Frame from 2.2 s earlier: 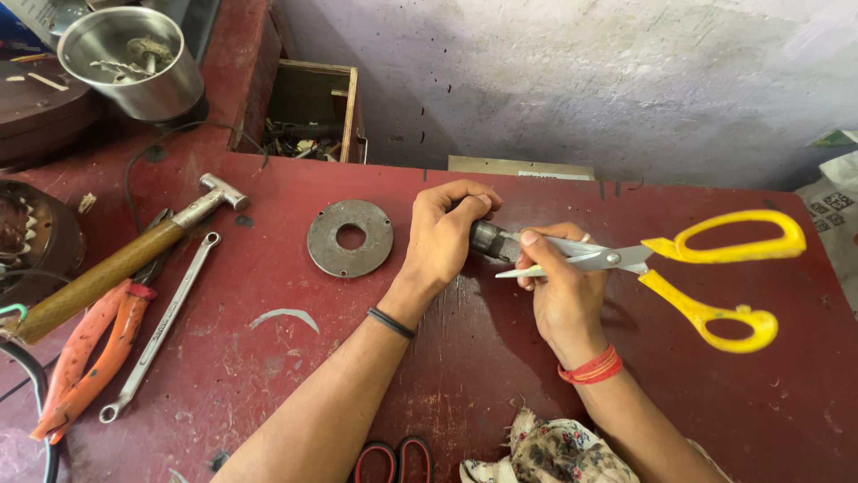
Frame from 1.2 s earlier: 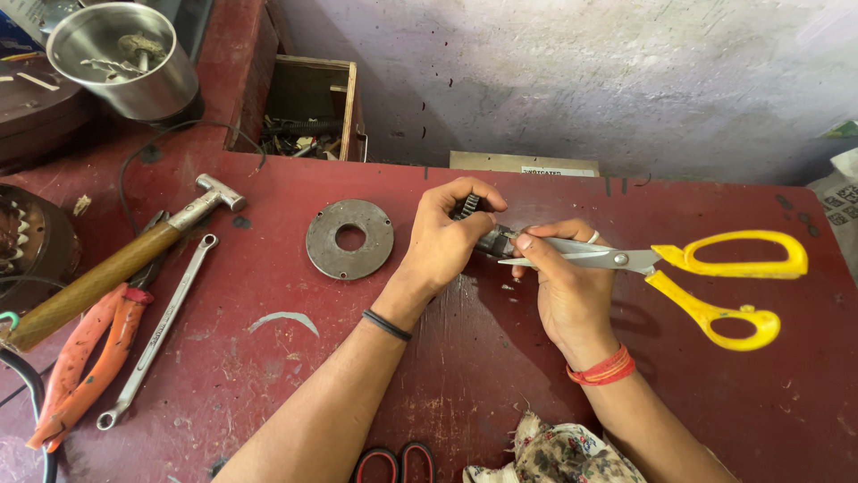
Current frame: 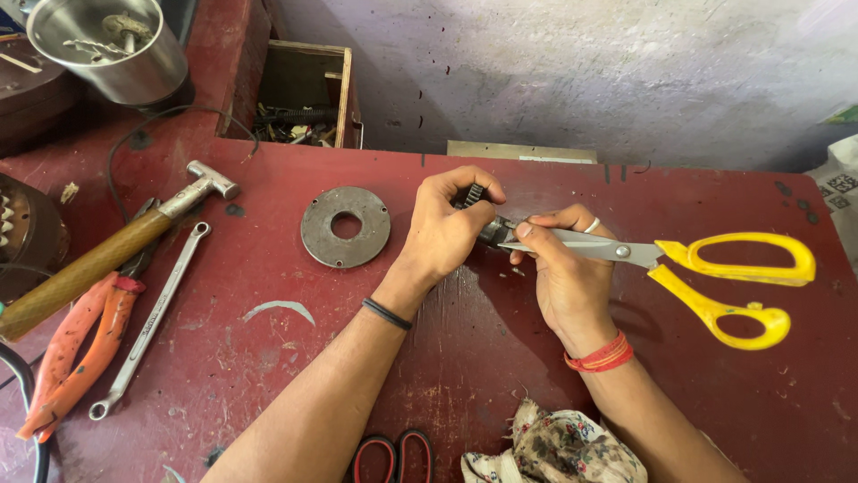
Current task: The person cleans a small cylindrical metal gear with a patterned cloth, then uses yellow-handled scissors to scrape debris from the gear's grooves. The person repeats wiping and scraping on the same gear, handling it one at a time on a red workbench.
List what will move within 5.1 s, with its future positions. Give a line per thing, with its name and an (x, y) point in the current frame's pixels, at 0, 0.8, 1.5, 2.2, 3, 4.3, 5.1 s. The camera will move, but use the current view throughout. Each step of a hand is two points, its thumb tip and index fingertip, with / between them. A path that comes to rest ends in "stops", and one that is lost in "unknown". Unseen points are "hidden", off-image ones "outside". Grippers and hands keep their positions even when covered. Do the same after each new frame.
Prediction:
yellow-handled scissors: (658, 259) (654, 251) (662, 244) (666, 241) (663, 252) (669, 255) (673, 255)
left hand: (488, 209)/(498, 205) (498, 174)/(506, 170) (500, 205)/(493, 164) (498, 206)/(497, 187) (495, 205)/(497, 186) (497, 203)/(500, 189) (498, 207)/(501, 193)
right hand: (528, 230)/(540, 229) (530, 224)/(534, 218) (532, 225)/(532, 219) (532, 227)/(534, 231) (526, 230)/(529, 235) stops

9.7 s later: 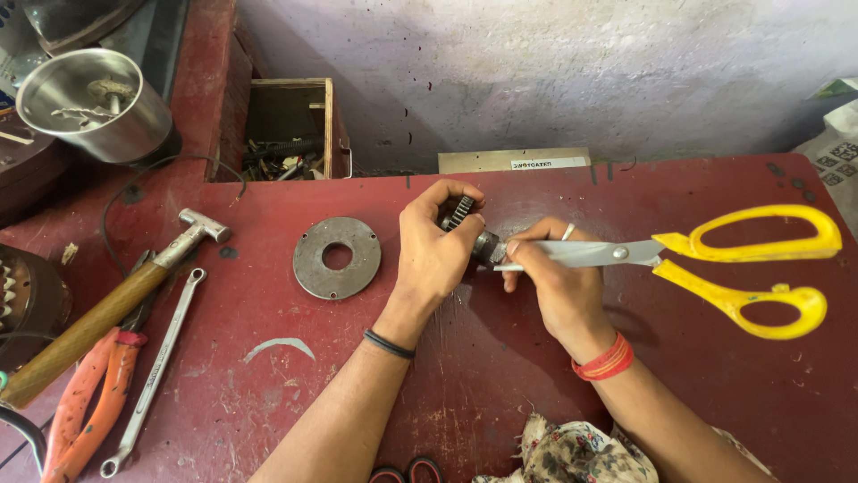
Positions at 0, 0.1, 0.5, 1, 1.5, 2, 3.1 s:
yellow-handled scissors: (658, 255) (659, 256) (656, 258) (659, 258) (660, 259) (659, 260) (654, 238)

